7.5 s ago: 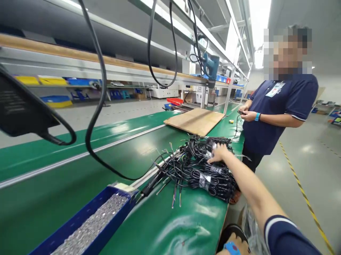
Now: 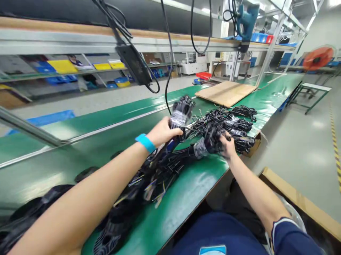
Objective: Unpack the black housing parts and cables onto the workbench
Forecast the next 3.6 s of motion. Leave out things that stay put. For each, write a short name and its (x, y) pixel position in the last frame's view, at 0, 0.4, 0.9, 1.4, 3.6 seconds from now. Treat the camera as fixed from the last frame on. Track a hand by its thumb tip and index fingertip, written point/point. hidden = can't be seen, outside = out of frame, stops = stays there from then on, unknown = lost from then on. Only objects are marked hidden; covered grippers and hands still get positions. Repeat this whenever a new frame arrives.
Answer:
black cable bundle with plastic wrap: hidden (206, 129) (214, 136) hidden hidden
black cable bundle with plastic wrap: (201, 148) (213, 161) (217, 157) (217, 157) (232, 114)
right hand: (224, 129)/(224, 133) (234, 152)/(233, 150) (235, 144)/(229, 135) unknown

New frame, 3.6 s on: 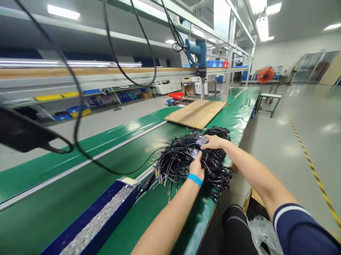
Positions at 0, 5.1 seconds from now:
right hand: (200, 144)/(201, 137) outside/(259, 227)

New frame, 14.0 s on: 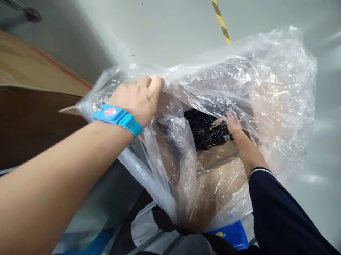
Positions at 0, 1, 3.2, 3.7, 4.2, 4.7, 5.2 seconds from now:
black cable bundle with plastic wrap: hidden hidden hidden hidden (211, 135) (222, 150) (211, 161)
large clear plastic liner bag: (213, 135) (207, 124) (214, 123) (209, 134) (212, 136) (211, 137) (211, 133)
right hand: (226, 121)/(222, 116) (183, 173)/(183, 169) unknown

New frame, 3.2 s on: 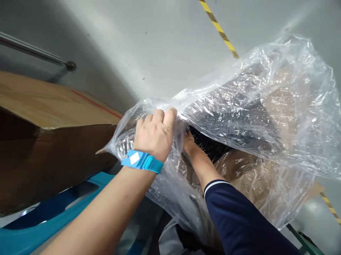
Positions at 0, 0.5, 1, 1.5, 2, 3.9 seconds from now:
black cable bundle with plastic wrap: hidden hidden (225, 142) (239, 159) (229, 171) hidden
large clear plastic liner bag: (229, 138) (226, 149) (229, 152) (228, 153) (227, 149) (225, 147)

